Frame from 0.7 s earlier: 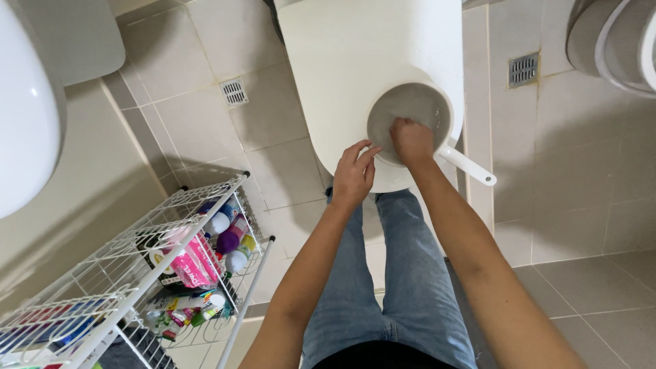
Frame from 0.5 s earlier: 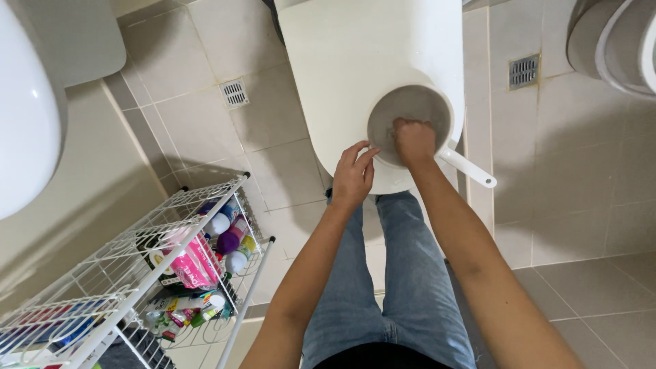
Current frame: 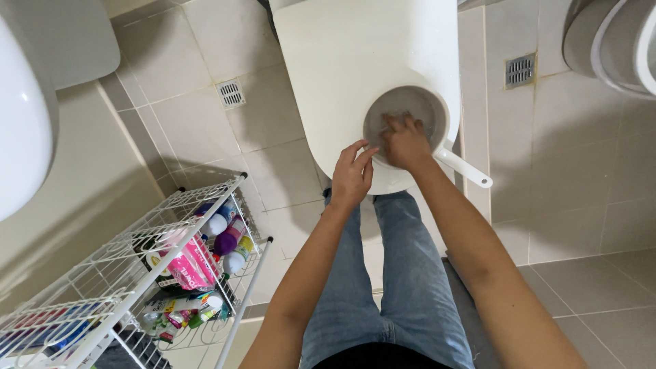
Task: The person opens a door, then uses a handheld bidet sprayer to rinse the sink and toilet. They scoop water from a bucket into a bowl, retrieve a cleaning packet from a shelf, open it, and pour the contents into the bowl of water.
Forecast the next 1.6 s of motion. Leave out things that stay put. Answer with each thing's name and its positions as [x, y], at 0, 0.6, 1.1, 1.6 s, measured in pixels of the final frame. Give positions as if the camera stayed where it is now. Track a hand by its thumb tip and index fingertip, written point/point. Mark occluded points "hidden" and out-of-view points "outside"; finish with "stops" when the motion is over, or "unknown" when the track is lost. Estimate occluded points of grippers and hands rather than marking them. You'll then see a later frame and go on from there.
right hand: [389, 145]/[385, 139] [396, 130]/[391, 118] [394, 141]/[389, 137] [406, 128]/[404, 118]

